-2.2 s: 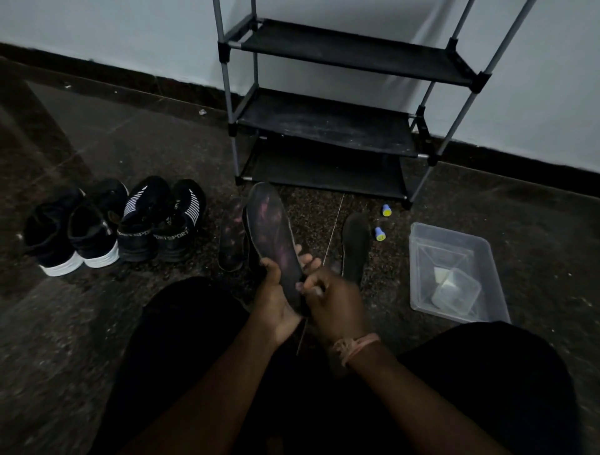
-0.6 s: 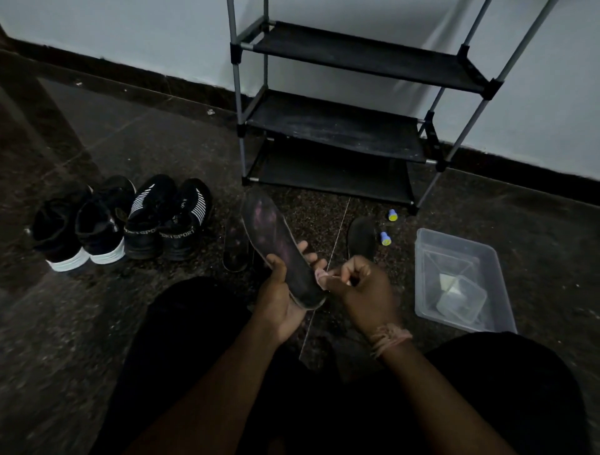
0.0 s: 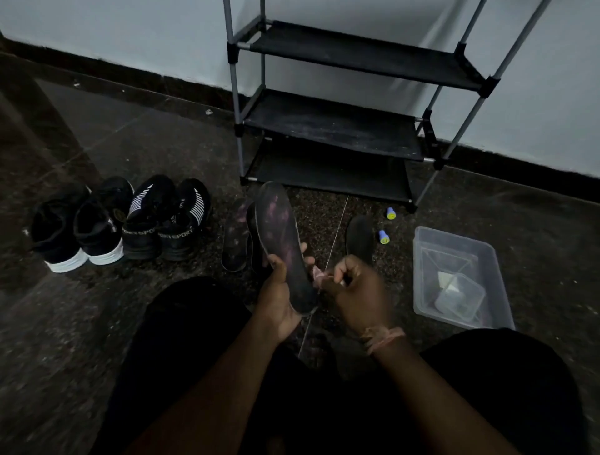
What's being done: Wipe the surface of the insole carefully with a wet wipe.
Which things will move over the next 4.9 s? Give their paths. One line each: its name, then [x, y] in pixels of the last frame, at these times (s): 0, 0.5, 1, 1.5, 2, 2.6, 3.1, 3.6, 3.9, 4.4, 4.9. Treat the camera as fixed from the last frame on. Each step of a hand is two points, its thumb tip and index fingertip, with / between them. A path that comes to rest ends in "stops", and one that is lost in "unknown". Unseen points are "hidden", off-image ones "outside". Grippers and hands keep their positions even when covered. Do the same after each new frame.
black insole with pale edge: [286, 249] [292, 252] [297, 260] [295, 265] [297, 265] [300, 270] [298, 270] [303, 273] [310, 277] [307, 275] [300, 272]
crumpled wet wipe: [319, 277] [311, 283] [308, 276] [301, 280] [310, 274] [302, 289] [304, 287] [306, 285] [307, 284] [314, 269] [312, 284]
left hand: [274, 254]/[303, 253] [273, 251]/[320, 263] [283, 258]/[318, 262] [271, 258]/[318, 260] [272, 256]/[318, 256] [280, 261]/[326, 265] [278, 261]/[322, 263] [282, 264]/[324, 269] [284, 263]/[324, 269] [278, 258]/[325, 264] [272, 254]/[322, 255]
right hand: [321, 276]/[339, 283] [310, 282]/[330, 286] [310, 283]/[304, 274] [304, 287]/[301, 296] [311, 278]/[308, 286] [300, 290]/[297, 294] [302, 297]/[297, 306] [306, 291]/[305, 303] [313, 286]/[306, 289] [318, 272]/[313, 277] [319, 283]/[315, 293]

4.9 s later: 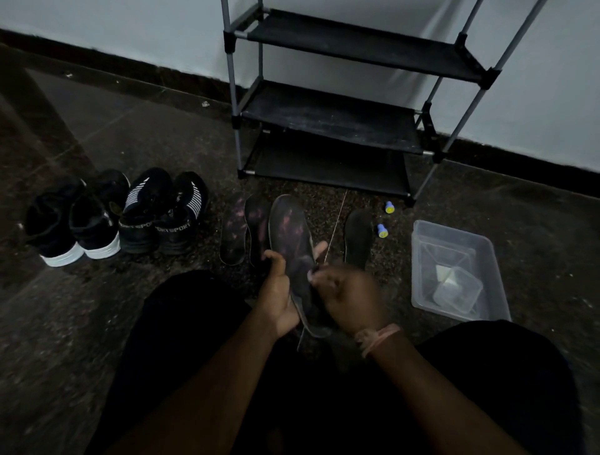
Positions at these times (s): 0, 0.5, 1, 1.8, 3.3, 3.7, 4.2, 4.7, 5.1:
black insole with pale edge: [299, 265] [294, 262] [282, 258] [285, 258] [282, 256] [280, 253] [265, 245] [291, 261] [289, 264]
crumpled wet wipe: [311, 277] [307, 280] [319, 299] [323, 312] [288, 287] [320, 269] [306, 343] [316, 281] [295, 291]
left hand: [271, 248]/[321, 249] [265, 245]/[315, 244] [253, 242]/[303, 240] [256, 242]/[307, 240] [252, 241]/[300, 238] [246, 238]/[296, 232] [236, 232]/[281, 225] [266, 240]/[307, 241] [267, 243]/[314, 255]
right hand: [319, 276]/[315, 286] [310, 280]/[308, 283] [307, 301]/[302, 301] [313, 320]/[301, 316] [294, 288]/[288, 291] [320, 265]/[317, 257] [307, 342]/[306, 343] [324, 268]/[313, 268] [298, 295]/[293, 294]

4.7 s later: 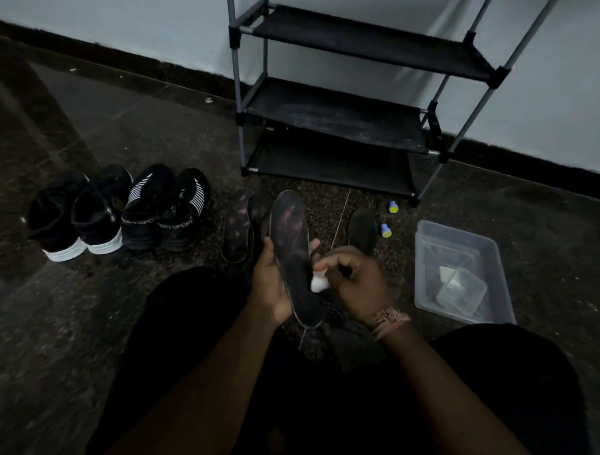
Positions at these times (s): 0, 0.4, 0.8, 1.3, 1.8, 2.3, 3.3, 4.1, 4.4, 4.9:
black insole with pale edge: [294, 260] [293, 263] [314, 273] [311, 275] [314, 277] [316, 285] [321, 299] [316, 293] [312, 286] [309, 288]
crumpled wet wipe: [320, 281] [298, 290] [319, 260] [306, 274] [316, 262] [318, 263] [329, 263] [311, 273] [304, 279] [331, 257]
left hand: [270, 238]/[311, 240] [271, 241]/[318, 254] [299, 250]/[327, 252] [285, 249]/[328, 255] [291, 248]/[326, 255] [299, 255]/[332, 261] [309, 264]/[342, 272] [305, 259]/[332, 267] [299, 258]/[326, 260] [289, 242]/[320, 249]
right hand: [327, 268]/[317, 267] [301, 294]/[296, 293] [325, 261]/[321, 250] [311, 276]/[308, 283] [322, 263]/[318, 264] [323, 264]/[319, 264] [333, 263]/[335, 267] [314, 276]/[321, 287] [307, 281]/[313, 290] [332, 256]/[335, 255]

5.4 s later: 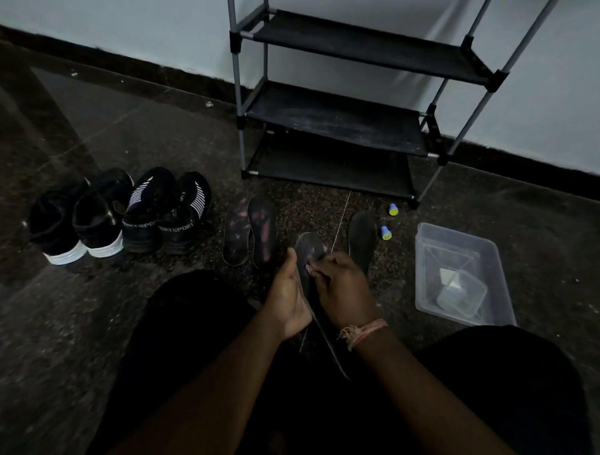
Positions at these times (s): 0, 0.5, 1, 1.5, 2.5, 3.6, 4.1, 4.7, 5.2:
black insole with pale edge: [314, 300] [310, 305] [312, 297] [326, 300] [318, 304] [318, 311] [316, 316] [315, 312] [313, 319]
crumpled wet wipe: [310, 268] [304, 275] [300, 273] [325, 241] [318, 245] [328, 242] [322, 249] [321, 254] [313, 262]
left hand: [293, 251]/[328, 257] [292, 250]/[332, 258] [292, 246]/[328, 256] [304, 246]/[335, 251] [302, 248]/[330, 254] [303, 248]/[334, 255] [307, 251]/[335, 260] [303, 250]/[332, 257] [307, 255]/[332, 265]
right hand: [314, 271]/[309, 267] [305, 279]/[301, 279] [305, 276]/[297, 277] [332, 244]/[327, 243] [327, 252]/[318, 255] [335, 250]/[329, 249] [326, 256]/[318, 252] [326, 258]/[317, 259] [319, 268]/[310, 266]

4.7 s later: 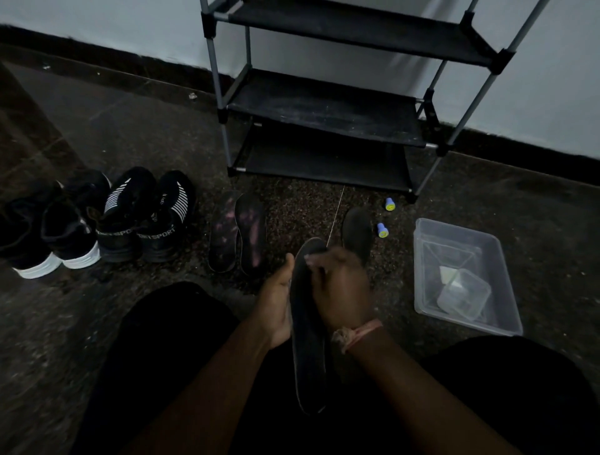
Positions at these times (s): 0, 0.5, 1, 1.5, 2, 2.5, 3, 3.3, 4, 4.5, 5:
black insole with pale edge: [307, 326] [304, 332] [299, 331] [303, 326] [291, 308] [305, 272] [310, 272] [307, 261] [306, 268] [297, 262] [300, 264]
crumpled wet wipe: [310, 262] [303, 271] [290, 293] [309, 269] [302, 295] [316, 280] [301, 284] [295, 286] [313, 264] [312, 289] [323, 316]
left hand: [291, 257]/[324, 263] [296, 262]/[324, 271] [289, 263]/[318, 272] [282, 260]/[315, 267] [251, 247]/[294, 247] [294, 264]/[323, 270] [293, 269]/[325, 274] [290, 265]/[319, 268] [290, 267]/[318, 269] [280, 263]/[310, 264] [287, 262]/[302, 258]
right hand: [316, 266]/[306, 268] [308, 277]/[299, 276] [292, 295]/[283, 297] [314, 276]/[310, 280] [300, 296]/[295, 294] [312, 279]/[310, 278] [310, 290]/[296, 288] [301, 293]/[296, 296] [318, 265]/[312, 261] [310, 279]/[305, 280] [315, 303]/[312, 314]

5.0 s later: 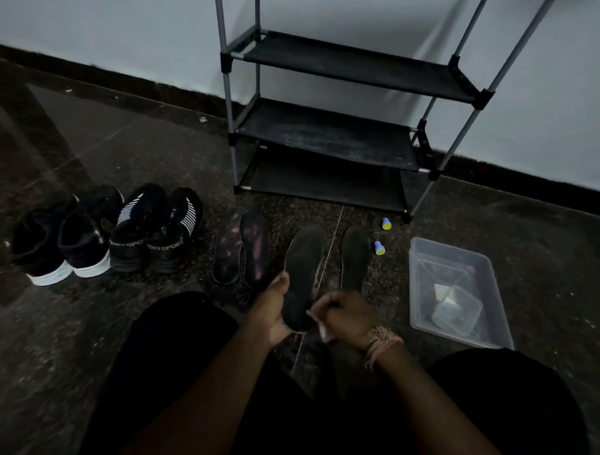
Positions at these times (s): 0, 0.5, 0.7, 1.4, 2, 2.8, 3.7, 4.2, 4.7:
black insole with pale edge: [301, 277] [327, 264] stops
crumpled wet wipe: [322, 326] [328, 288] [325, 284] [319, 286] [313, 279] [298, 306] [292, 294] [281, 314] [305, 287]
black insole with pink streak: [255, 249] [255, 249] [255, 249] [256, 248] [285, 261] [297, 274] [278, 268] [275, 266] [281, 274]
left hand: [289, 274]/[303, 271] [312, 276]/[319, 270] [311, 280]/[312, 270] [266, 282]/[250, 276] [289, 296]/[296, 274] [295, 287]/[323, 292] [278, 279]/[307, 283] [270, 276]/[302, 281] [281, 282]/[310, 282]
right hand: [315, 314]/[312, 323] [329, 286]/[324, 289] [322, 279]/[321, 287] [320, 283]/[322, 286] [319, 271]/[316, 266] [300, 306]/[301, 302] [291, 295]/[291, 299] [288, 319]/[279, 317] [310, 288]/[307, 292]

